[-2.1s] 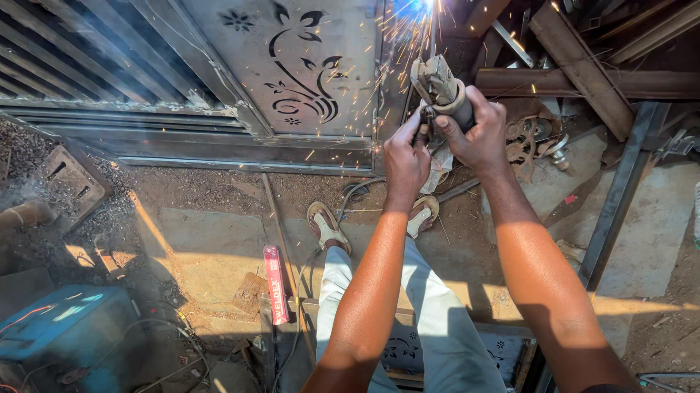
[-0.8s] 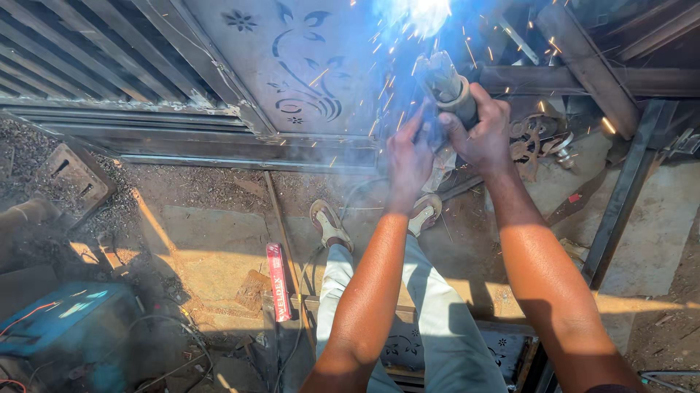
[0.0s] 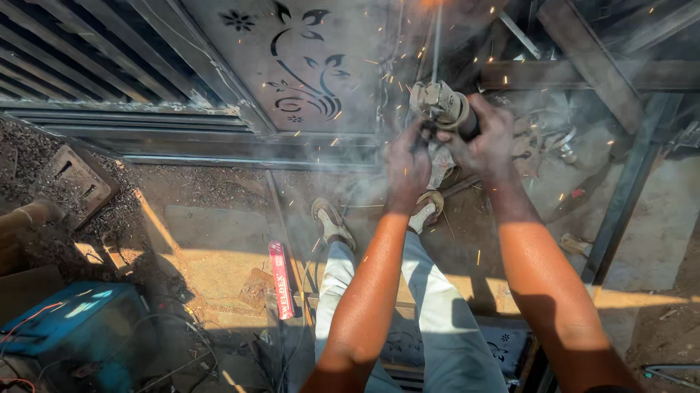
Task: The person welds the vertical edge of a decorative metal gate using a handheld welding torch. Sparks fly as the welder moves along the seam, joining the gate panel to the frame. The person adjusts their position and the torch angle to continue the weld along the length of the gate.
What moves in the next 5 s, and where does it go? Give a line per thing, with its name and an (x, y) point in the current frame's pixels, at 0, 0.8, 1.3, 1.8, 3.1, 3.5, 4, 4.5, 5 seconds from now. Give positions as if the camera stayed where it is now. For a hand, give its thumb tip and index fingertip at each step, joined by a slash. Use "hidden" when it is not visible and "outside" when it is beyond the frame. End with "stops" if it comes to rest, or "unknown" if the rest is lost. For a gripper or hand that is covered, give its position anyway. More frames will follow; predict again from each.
welding electrode holder: (444, 108) (412, 213) (405, 261) (430, 209) (429, 112) (427, 109) stops
left hand: (422, 143)/(422, 120) (412, 235)/(410, 244) (410, 277)/(411, 282) (434, 232)/(434, 222) (416, 128)/(409, 115) (415, 128)/(409, 113) stops
right hand: (432, 130)/(454, 107) (415, 232)/(432, 196) (413, 298)/(415, 271) (435, 238)/(443, 210) (423, 139)/(438, 117) stops

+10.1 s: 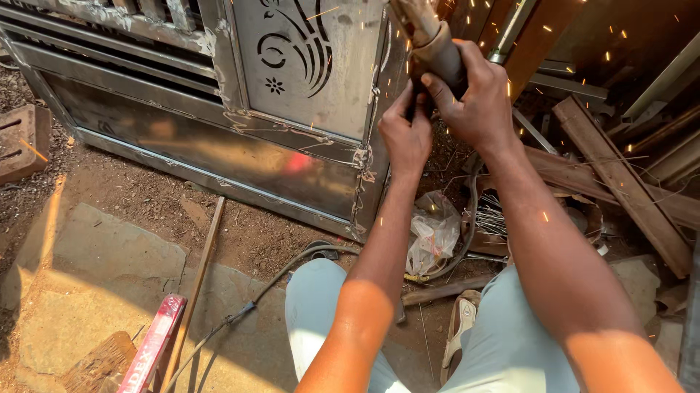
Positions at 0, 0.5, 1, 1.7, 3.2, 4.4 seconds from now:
welding electrode holder: (433, 48) (421, 108) (427, 121) (429, 120) stops
left hand: (422, 92)/(415, 75) (426, 150)/(424, 137) (428, 156)/(424, 144) (428, 157)/(428, 150) (426, 159)/(426, 148) (427, 156)/(423, 145)
right hand: (422, 75)/(444, 46) (423, 140)/(443, 122) stops

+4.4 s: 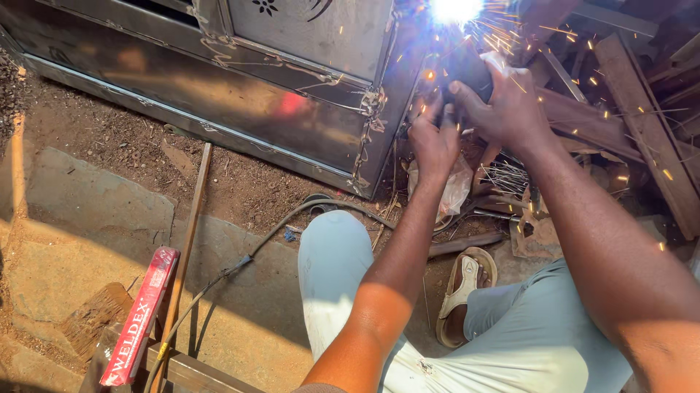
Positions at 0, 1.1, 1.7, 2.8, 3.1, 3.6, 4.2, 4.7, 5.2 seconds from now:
welding electrode holder: (463, 60) (437, 133) (434, 134) (431, 127) (433, 126) (430, 123) (430, 143) (504, 151) (452, 95)
left hand: (450, 104)/(446, 90) (454, 159)/(459, 156) (444, 164)/(462, 158) (441, 156)/(448, 145) (441, 156)/(449, 144) (442, 155)/(447, 144) (419, 175)/(445, 182) (505, 183)/(505, 182) (477, 220)/(477, 217)
right hand: (452, 90)/(472, 62) (446, 164)/(456, 128) (442, 160)/(461, 130) (438, 152)/(455, 124) (440, 150)/(457, 121) (440, 152)/(457, 126) (442, 166)/(455, 144) (494, 163)/(502, 152) (444, 109)/(474, 100)

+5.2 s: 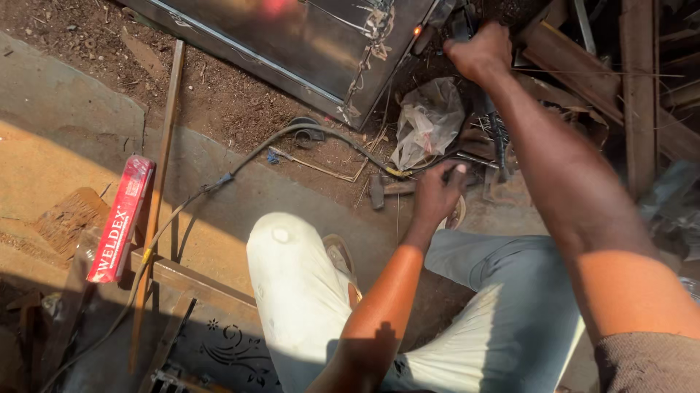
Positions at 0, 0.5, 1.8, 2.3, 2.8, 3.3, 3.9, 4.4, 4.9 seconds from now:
welding electrode holder: (464, 27) (520, 135) (252, 220) (198, 223) (262, 243) (355, 248) (288, 298) (400, 340) (503, 325)
long welding electrode rod: hidden hidden hidden (114, 314) hidden hidden outside (244, 327) (257, 335)
left hand: (463, 168)/(462, 165) (335, 278)/(339, 275) (140, 284)/(138, 283) (112, 330)/(109, 339) outside (150, 311)/(150, 318) outside (169, 388)/(179, 388) (176, 389)/(163, 388)
right hand: (453, 43)/(485, 37) (505, 170)/(518, 142) (262, 255)/(247, 198) (210, 260)/(192, 204) (272, 283)/(263, 227) (359, 292)/(363, 240) (293, 353)/(298, 299) outside/(384, 331) (489, 386)/(506, 306)

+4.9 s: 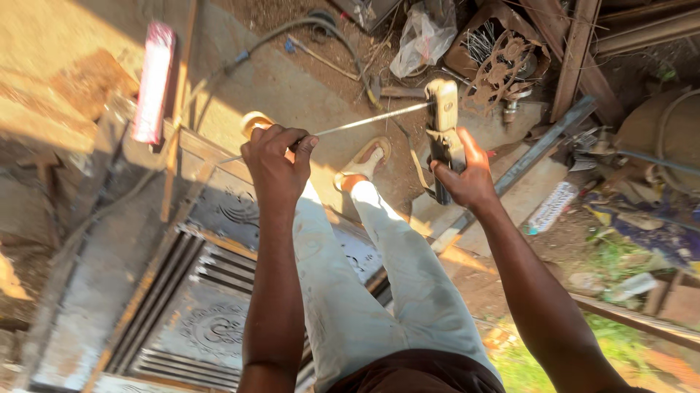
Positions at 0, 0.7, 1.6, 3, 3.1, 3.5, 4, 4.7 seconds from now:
welding electrode holder: (444, 138) (431, 119) (488, 119) (466, 91) (466, 90) stops
long welding electrode rod: (339, 129) (350, 101) (475, 54) (455, 50) stops
left hand: (317, 137)/(308, 139) (318, 105)/(296, 125) (492, 164)/(475, 146) (486, 133)/(474, 115) (485, 133)/(473, 115) (485, 130)/(473, 114) stops
right hand: (434, 162)/(447, 131) (417, 142)/(428, 123) (472, 142)/(498, 123) (459, 116)/(478, 88) stops

